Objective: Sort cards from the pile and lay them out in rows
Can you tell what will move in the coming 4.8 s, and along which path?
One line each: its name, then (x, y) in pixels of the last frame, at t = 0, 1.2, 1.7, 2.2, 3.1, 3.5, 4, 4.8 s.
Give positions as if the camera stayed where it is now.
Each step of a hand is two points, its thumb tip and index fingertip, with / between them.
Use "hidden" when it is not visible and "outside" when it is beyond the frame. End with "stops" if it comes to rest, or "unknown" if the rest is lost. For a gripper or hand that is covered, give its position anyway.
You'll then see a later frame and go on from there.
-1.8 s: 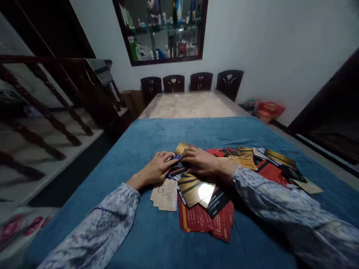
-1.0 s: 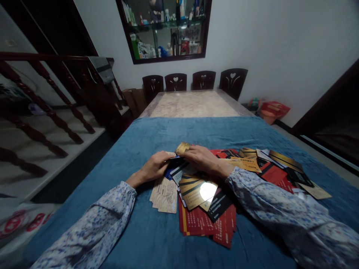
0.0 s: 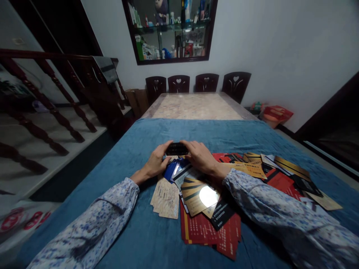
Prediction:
black card with white text: (177, 149) (174, 134) (170, 134) stops
left hand: (169, 157)/(173, 141) (168, 138)/(172, 132) (164, 138)/(167, 132) (163, 138)/(166, 134) (164, 137)/(166, 133) (163, 136)/(166, 133) (162, 142)/(165, 143) (174, 165)/(177, 166)
right hand: (187, 155)/(179, 143) (180, 138)/(178, 132) (176, 138)/(174, 133) (175, 137)/(173, 134) (177, 136)/(175, 133) (179, 134)/(177, 135) (183, 138)/(179, 139) (191, 161)/(185, 163)

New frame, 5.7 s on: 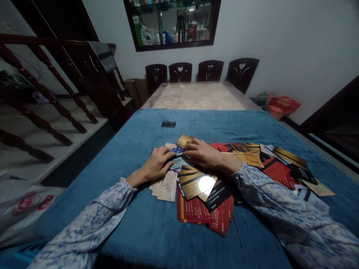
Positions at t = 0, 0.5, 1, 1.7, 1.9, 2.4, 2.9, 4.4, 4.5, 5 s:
pale blue card with black stripe: (179, 162) (177, 159) (175, 157) (173, 153) (172, 152) (173, 150) (171, 146) (164, 147) stops
left hand: (173, 162)/(177, 157) (171, 165)/(174, 156) (164, 160)/(172, 157) (161, 157)/(170, 155) (161, 155)/(169, 151) (162, 154)/(167, 152) (162, 153)/(166, 151) (155, 149)/(156, 147) (155, 149)/(156, 148) (154, 149)/(156, 144)
right hand: (187, 161)/(179, 157) (186, 165)/(180, 156) (184, 158)/(179, 155) (181, 151)/(177, 149) (182, 149)/(175, 146) (182, 150)/(178, 146) (178, 143)/(177, 143) (173, 145)/(169, 146) (173, 145)/(168, 145) (174, 147)/(167, 142)

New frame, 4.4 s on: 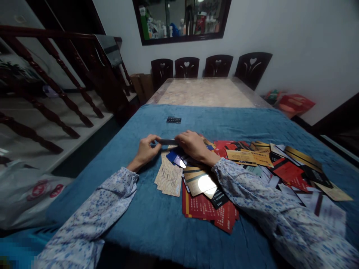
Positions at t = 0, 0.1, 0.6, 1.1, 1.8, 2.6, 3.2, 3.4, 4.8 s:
pale blue card with black stripe: (169, 142) (169, 142) (167, 143) (167, 143) (169, 135) (170, 129) stops
left hand: (160, 144)/(161, 142) (160, 144)/(161, 143) (159, 144)/(161, 139) (160, 149)/(163, 138) (160, 140)/(165, 129) (164, 135)/(168, 128) stops
right hand: (178, 140)/(174, 142) (178, 140)/(173, 140) (179, 142)/(172, 138) (177, 146)/(172, 136) (177, 141)/(174, 132) (177, 135)/(177, 131) stops

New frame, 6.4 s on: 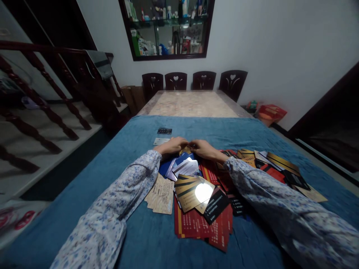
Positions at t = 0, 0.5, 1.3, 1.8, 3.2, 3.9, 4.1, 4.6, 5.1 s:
red card with white text: hidden hidden (208, 157) (205, 159) (202, 155) (200, 153) (200, 153) (196, 151) (193, 151)
right hand: (192, 149)/(186, 149) (178, 159)/(172, 155) (210, 153)/(206, 154) (209, 153)/(204, 156) (207, 157)/(202, 158) (211, 155)/(201, 152) (210, 154)/(200, 151) (205, 154)/(196, 147) (204, 153)/(196, 147)

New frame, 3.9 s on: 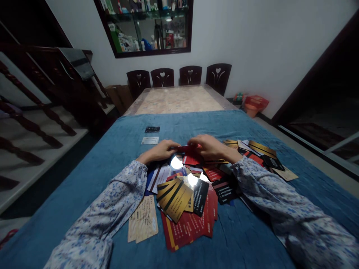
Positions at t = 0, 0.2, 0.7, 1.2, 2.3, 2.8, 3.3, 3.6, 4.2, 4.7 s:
red card with white text: (187, 149) (187, 148) (183, 147) (181, 146) (183, 142) (184, 142) (188, 136) (191, 130) (195, 126) (190, 124)
left hand: (176, 151)/(183, 151) (175, 150)/(183, 150) (172, 149)/(181, 147) (171, 148)/(179, 146) (171, 145)/(180, 140) (173, 145)/(180, 138) (178, 143)/(180, 134) (181, 139)/(184, 128) (186, 135)/(188, 127) (183, 132)/(184, 126)
right hand: (198, 149)/(188, 148) (196, 149)/(187, 146) (192, 149)/(184, 143) (191, 148)/(183, 143) (190, 145)/(184, 138) (191, 143)/(185, 137) (195, 142)/(188, 133) (196, 137)/(191, 128) (200, 132)/(197, 129) (195, 130)/(193, 126)

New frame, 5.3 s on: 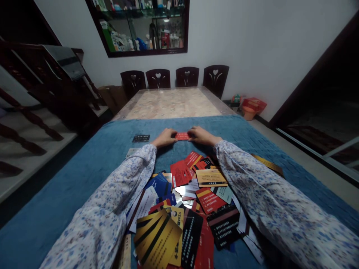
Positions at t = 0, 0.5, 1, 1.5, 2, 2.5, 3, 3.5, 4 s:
fan of gold cards with black stripes: (158, 238) (158, 238) (158, 238) (158, 238) (158, 238) (158, 238) (158, 238) (157, 241) (160, 203)
left hand: (176, 141)/(178, 138) (176, 140)/(178, 139) (178, 140)/(177, 140) (175, 141)/(177, 139) (171, 146)/(175, 142) (161, 156)/(166, 149) (151, 174)/(157, 167) (149, 176)/(155, 169) (152, 182)/(153, 181)
right hand: (189, 140)/(188, 136) (187, 139)/(188, 137) (187, 139)/(188, 137) (187, 139)/(188, 137) (188, 140)/(186, 135) (179, 148)/(173, 143) (164, 186)/(161, 183) outside/(142, 244) (161, 223)/(155, 197)

